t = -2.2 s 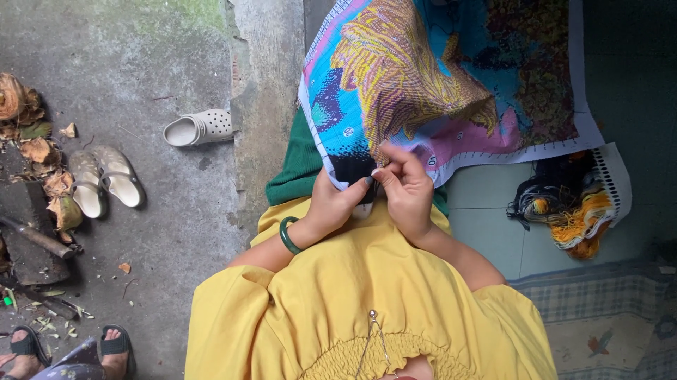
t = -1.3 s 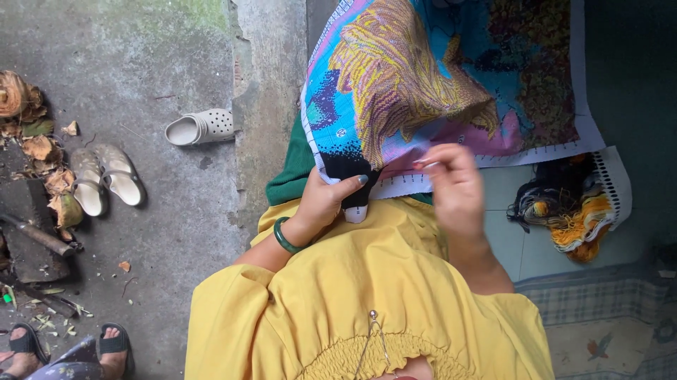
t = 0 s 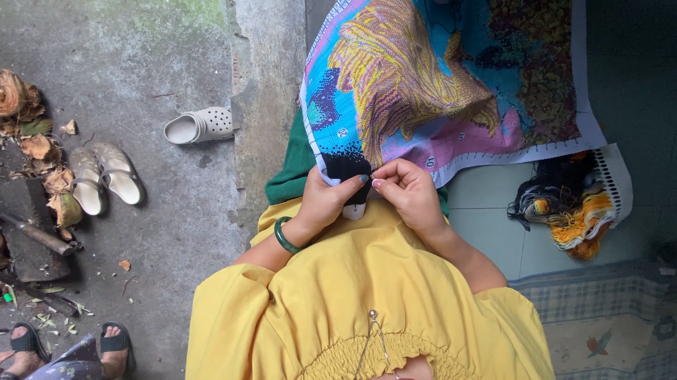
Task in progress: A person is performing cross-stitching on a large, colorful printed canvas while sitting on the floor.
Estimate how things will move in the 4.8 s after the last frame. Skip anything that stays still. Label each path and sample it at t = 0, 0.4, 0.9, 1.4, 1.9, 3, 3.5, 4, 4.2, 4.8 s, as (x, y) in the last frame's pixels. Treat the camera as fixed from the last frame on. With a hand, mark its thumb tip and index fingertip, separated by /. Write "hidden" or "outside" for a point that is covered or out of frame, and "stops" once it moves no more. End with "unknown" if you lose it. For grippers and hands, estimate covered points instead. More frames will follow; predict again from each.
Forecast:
needle with black thread: (371, 177) (369, 178) (370, 175) (384, 174) (496, 159) (370, 174) (369, 174) (374, 171) stops
left hand: (364, 183)/(359, 162) (367, 175)/(361, 160) (370, 166)/(364, 157) (371, 187)/(369, 172) (354, 167)/(355, 150) (360, 170)/(352, 153) (361, 166)/(352, 150) stops
right hand: (374, 183)/(374, 174) (370, 183)/(371, 180) (368, 181)/(370, 180) (388, 169)/(389, 173) (529, 156)/(530, 157) (372, 181)/(370, 174) (369, 180)/(369, 175) (373, 173)/(374, 176) (373, 173)/(374, 176) (371, 173)/(383, 165)

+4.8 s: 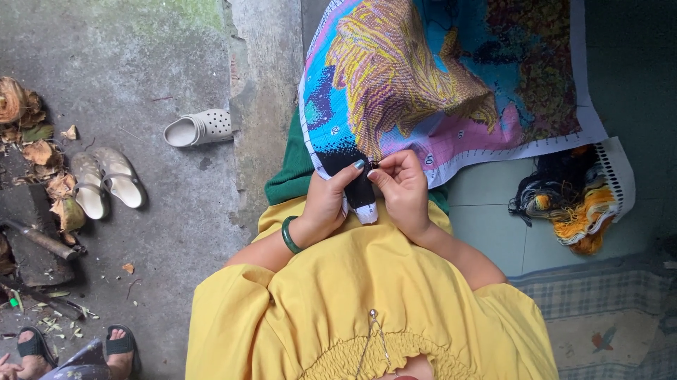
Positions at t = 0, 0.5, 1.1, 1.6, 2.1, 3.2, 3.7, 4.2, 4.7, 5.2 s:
needle with black thread: (372, 167) (372, 165) (380, 171) (378, 159) (493, 148) (374, 167) (373, 169) (370, 169) (373, 167) (381, 164)
left hand: (362, 163)/(350, 151) (363, 172)/(358, 159) (361, 166)/(353, 153) (362, 170)/(357, 157) (359, 163)/(353, 152) (357, 165)/(351, 153) (361, 168)/(355, 155) (363, 159)/(349, 148) (367, 165)/(354, 152) (363, 177)/(360, 161)
right hand: (369, 171)/(381, 163) (369, 165)/(369, 164) (387, 177)/(384, 173) (383, 162)/(377, 156) (517, 142)/(509, 142) (380, 176)/(374, 167) (375, 177)/(372, 172) (370, 173)/(371, 170) (373, 169)/(384, 161) (393, 155)/(391, 162)

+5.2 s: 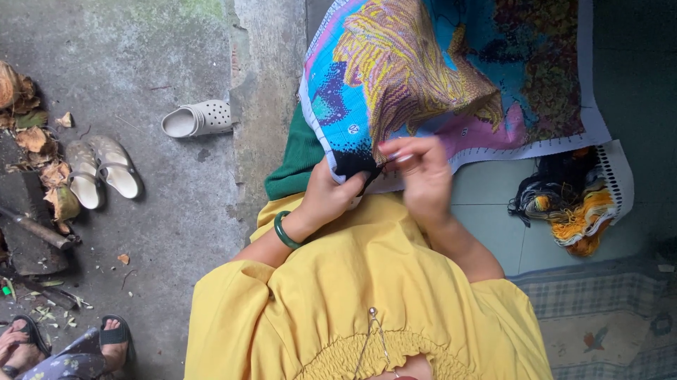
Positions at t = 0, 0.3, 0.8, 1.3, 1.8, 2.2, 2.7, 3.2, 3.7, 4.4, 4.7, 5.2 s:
needle with black thread: (385, 161) (474, 122) (420, 152) (371, 176) (371, 175) (369, 172) (370, 170) (375, 167) (435, 154) (376, 171) stops
left hand: (366, 175)/(363, 158) (355, 155)/(358, 148) (365, 168)/(359, 151) (365, 177)/(358, 157) (363, 177)/(358, 159) (363, 167)/(358, 154) (365, 160)/(357, 153) (371, 179)/(363, 164) (365, 170)/(360, 153) stops
right hand: (398, 152)/(395, 160) (503, 117)/(497, 116) (429, 150)/(424, 155) (373, 180)/(372, 171) (373, 180)/(373, 172) (371, 178)/(371, 174) (369, 175)/(371, 172) (373, 166)/(392, 139) (469, 153)/(461, 152) (378, 176)/(377, 171) stops

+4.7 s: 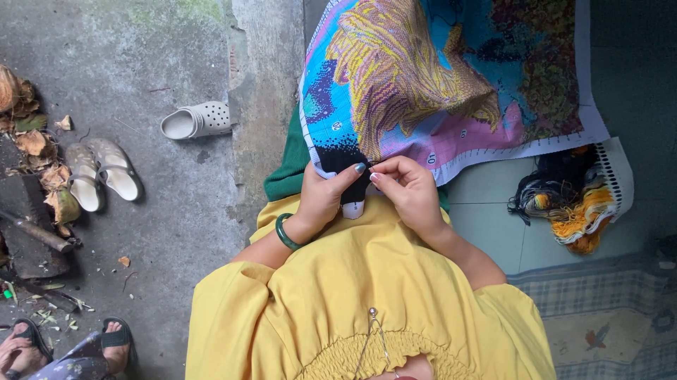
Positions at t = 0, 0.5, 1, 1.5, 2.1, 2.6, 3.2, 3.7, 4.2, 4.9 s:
needle with black thread: (370, 170) (371, 170) (373, 171) (372, 169) (373, 168) (378, 164) (440, 131) (430, 141) (373, 172) (372, 171)
left hand: (364, 171)/(352, 151) (363, 172)/(353, 151) (365, 170)/(359, 154) (364, 158)/(360, 153) (366, 162)/(365, 157) (372, 172)/(368, 158) (356, 158)/(358, 151) (355, 158)/(351, 144) (360, 170)/(353, 152) (360, 172)/(354, 151)
right hand: (370, 178)/(369, 168) (373, 177)/(373, 168) (372, 175)/(373, 172) (370, 172)/(373, 171) (370, 171)/(374, 172) (378, 165)/(392, 155) (474, 128)/(464, 128) (453, 135)/(453, 133) (376, 178)/(375, 170) (372, 177)/(372, 168)

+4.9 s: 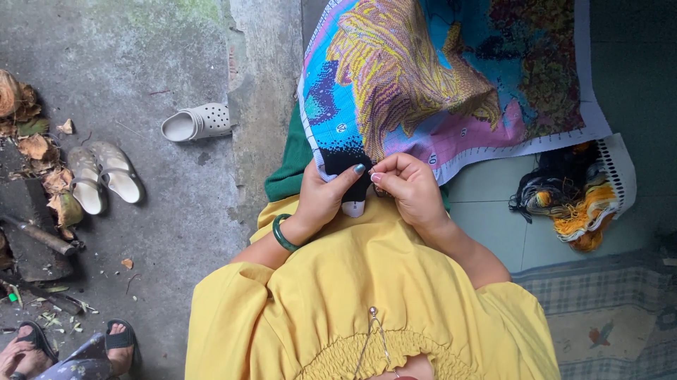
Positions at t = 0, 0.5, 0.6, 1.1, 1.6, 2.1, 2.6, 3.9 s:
needle with black thread: (370, 172) (368, 171) (367, 170) (368, 169) (390, 165) (456, 138) (373, 161) (373, 161)
left hand: (358, 172)/(352, 152) (365, 164)/(354, 149) (363, 160)/(353, 148) (367, 158)/(356, 150) (362, 179)/(359, 163) (361, 171)/(353, 154) (357, 163)/(348, 146) (358, 173)/(351, 153)
right hand: (370, 178)/(371, 169) (368, 176)/(369, 172) (368, 174)/(368, 171) (367, 172)/(369, 169) (395, 160)/(392, 168) (473, 130)/(469, 132) (378, 168)/(374, 162) (381, 164)/(376, 163)

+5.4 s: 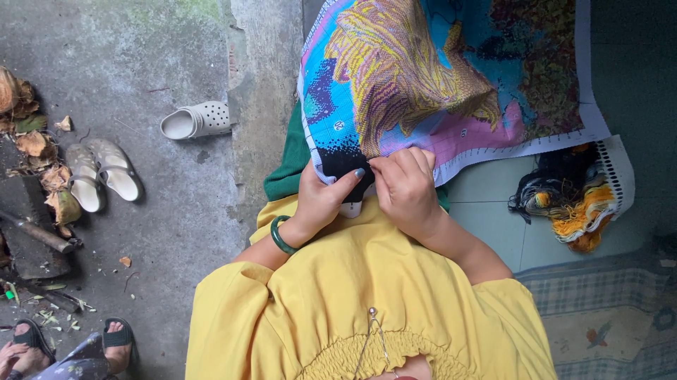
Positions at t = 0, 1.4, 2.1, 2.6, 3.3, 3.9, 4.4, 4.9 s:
needle with black thread: (368, 161) (372, 159) (366, 163) (392, 135) (436, 123) (398, 172) (403, 159) (405, 162)
left hand: (362, 175)/(351, 150) (364, 163)/(352, 147) (367, 173)/(352, 143) (360, 173)/(350, 141) (359, 170)/(348, 142) (353, 156)/(346, 141) (342, 149)/(340, 140) (338, 145)/(341, 139)
right hand: (371, 163)/(370, 163) (370, 160)/(372, 161) (363, 165)/(366, 148) (400, 122)/(399, 130) (449, 125)/(446, 116) (406, 168)/(403, 164) (412, 157)/(409, 150) (415, 162)/(412, 157)

